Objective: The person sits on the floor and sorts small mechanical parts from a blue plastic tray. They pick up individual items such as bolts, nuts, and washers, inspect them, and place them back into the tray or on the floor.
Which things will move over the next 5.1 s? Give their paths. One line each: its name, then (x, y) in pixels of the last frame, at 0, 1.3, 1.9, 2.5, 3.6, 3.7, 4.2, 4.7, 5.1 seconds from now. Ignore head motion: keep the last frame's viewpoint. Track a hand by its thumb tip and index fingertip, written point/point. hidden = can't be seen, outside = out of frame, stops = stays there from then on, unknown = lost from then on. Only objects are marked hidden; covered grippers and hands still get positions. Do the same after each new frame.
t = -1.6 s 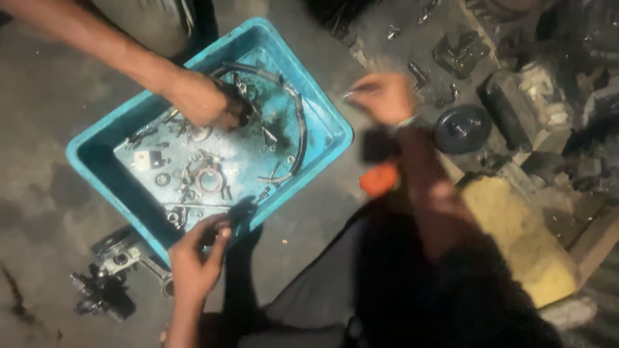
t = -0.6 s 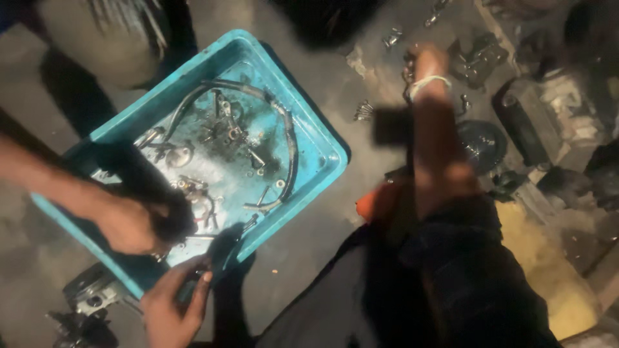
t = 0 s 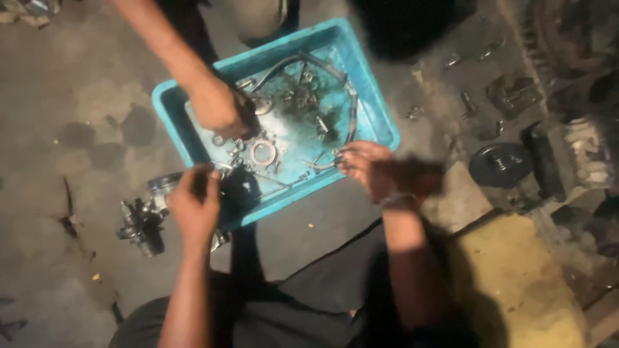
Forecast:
flat metal ring washer: (263, 153) (256, 155) (272, 159) (305, 150) stops
left hand: (217, 172)/(210, 168) (184, 172)/(175, 167) (168, 174)/(163, 172) (166, 174)/(161, 172) (133, 181)/(118, 177) (129, 183)/(115, 179) (219, 180)/(218, 176) (224, 179)/(221, 177) (201, 175)/(206, 151)
right hand: (349, 150)/(345, 145) (276, 173)/(263, 162) (275, 161)/(279, 155) (307, 146)/(313, 139) (278, 180)/(263, 173) (278, 180)/(265, 173) (278, 174)/(273, 168) (276, 159)/(272, 147) (272, 170)/(276, 164)

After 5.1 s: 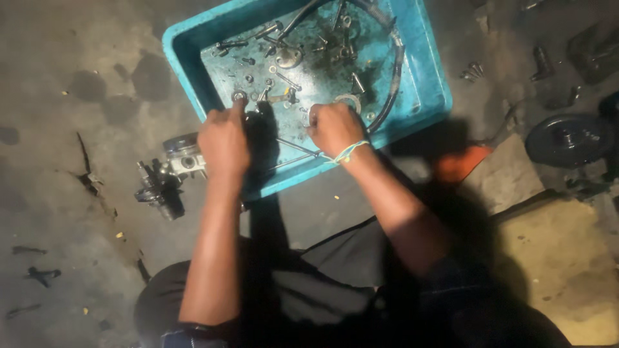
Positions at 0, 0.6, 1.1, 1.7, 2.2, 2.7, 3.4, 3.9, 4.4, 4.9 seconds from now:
bunch of steel bolts: hidden hidden hidden (278, 146) (292, 154) (294, 156) (279, 138) (286, 145) (296, 158) (271, 144)
left hand: (234, 129)/(239, 102) (253, 129)/(254, 117) (247, 119)/(243, 97) (258, 136)/(278, 132) (266, 137)/(293, 139) (265, 136)/(298, 137) (241, 138)/(274, 124) (242, 134)/(285, 128) (268, 137)/(302, 141) (253, 133)/(263, 132)
right hand: (310, 128)/(315, 121) (315, 133)/(313, 132) (316, 132)/(312, 130) (315, 132)/(309, 119) (300, 146)/(295, 135) (299, 142)/(298, 135) (279, 157)/(282, 150) (299, 152)/(295, 141) (297, 144)/(293, 135) (322, 113)/(316, 107)

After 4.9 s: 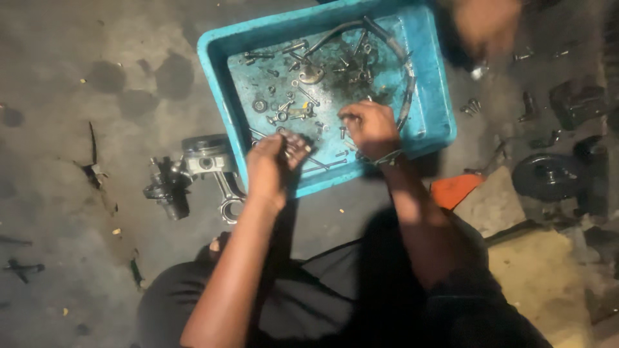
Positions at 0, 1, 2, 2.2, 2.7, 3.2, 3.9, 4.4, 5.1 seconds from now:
bunch of steel bolts: (293, 147) (290, 142) (303, 151) (299, 153) (307, 144) (321, 148) (323, 150) (319, 151) (331, 143)
left hand: (277, 135)/(286, 135) (256, 123)/(295, 120) (299, 142)/(299, 136) (290, 137)/(298, 135) (292, 140)/(304, 125) (314, 150)/(319, 130) (318, 150)/(321, 131) (299, 142)/(320, 129) (313, 144)/(332, 136)
right hand: (344, 122)/(339, 115) (329, 156)/(338, 147) (351, 80)/(348, 66) (347, 75)/(342, 68) (333, 157)/(339, 146) (340, 149)/(344, 143) (335, 155)/(338, 146) (356, 138)/(356, 134) (338, 148)/(334, 141)

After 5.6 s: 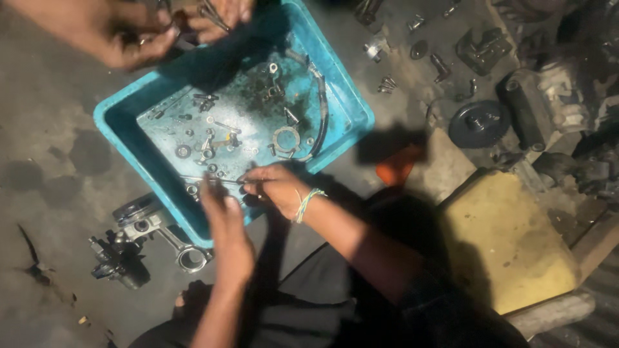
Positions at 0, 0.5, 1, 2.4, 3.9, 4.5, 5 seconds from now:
bunch of steel bolts: (247, 183) (339, 110) hidden (334, 65) stops
left hand: (227, 195)/(203, 173) (200, 188)/(193, 175) (209, 183)/(208, 173) (190, 186)/(187, 177) (183, 192)/(175, 188) (82, 210)/(68, 208) (112, 202)/(105, 199)
right hand: (249, 187)/(241, 182) (327, 118)/(321, 108) (349, 42)/(342, 34) (365, 31)/(360, 11) (265, 165)/(253, 165) (254, 171)/(247, 166) (248, 175)/(247, 168)

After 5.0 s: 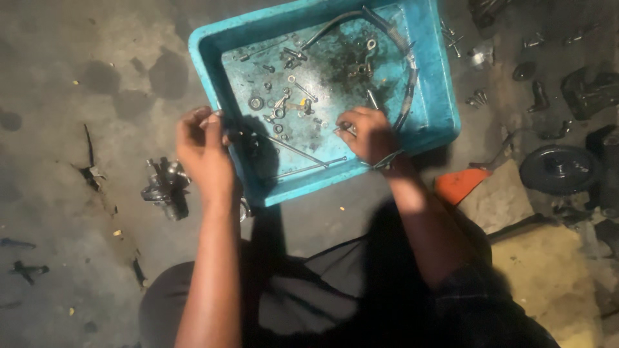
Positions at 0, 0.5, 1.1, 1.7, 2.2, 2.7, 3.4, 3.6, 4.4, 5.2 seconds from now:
short dark bolt: hidden hidden hidden (272, 70) (301, 75) (314, 84) (336, 99) (416, 121) hidden hidden
left hand: (214, 116)/(207, 110) (247, 121)/(244, 116) (194, 122)/(173, 114) (162, 121)/(148, 116) (171, 116)/(159, 109) (178, 115)/(171, 108) (200, 110)/(203, 109) (222, 110)/(221, 108) (215, 113)/(209, 107) (219, 112)/(214, 108)
right hand: (338, 132)/(340, 125) (338, 136)/(338, 127) (323, 119)/(323, 113) (273, 76)/(273, 68) (304, 81)/(300, 72) (299, 71)/(291, 64) (342, 106)/(341, 95) (414, 121)/(411, 112) (366, 146)/(367, 141) (371, 131)/(372, 133)

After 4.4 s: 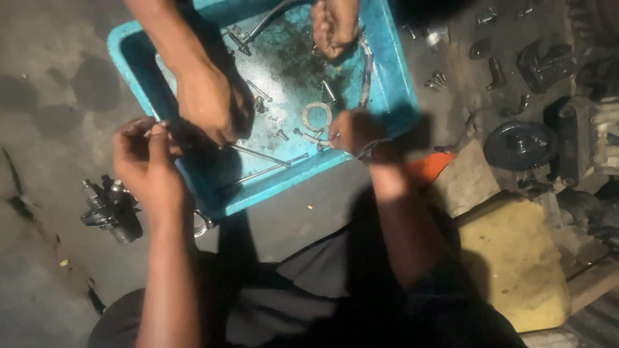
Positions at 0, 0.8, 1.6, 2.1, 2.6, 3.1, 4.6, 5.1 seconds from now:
few long thin bolts: (314, 139) (314, 139) (314, 139) (314, 139) (314, 139) (333, 125) hidden outside
left hand: (160, 127)/(152, 121) (163, 126)/(157, 122) (164, 126)/(159, 122) (179, 117)/(172, 111) (179, 114)/(173, 111) (180, 117)/(177, 113) (167, 111)/(162, 104) (169, 103)/(162, 95)
right hand: (332, 143)/(333, 136) (335, 127)/(336, 128) (323, 133)/(322, 134) (430, 108)/(434, 101) (374, 103)/(375, 93) (348, 122)/(347, 115) outside (383, 23)/(379, 17)

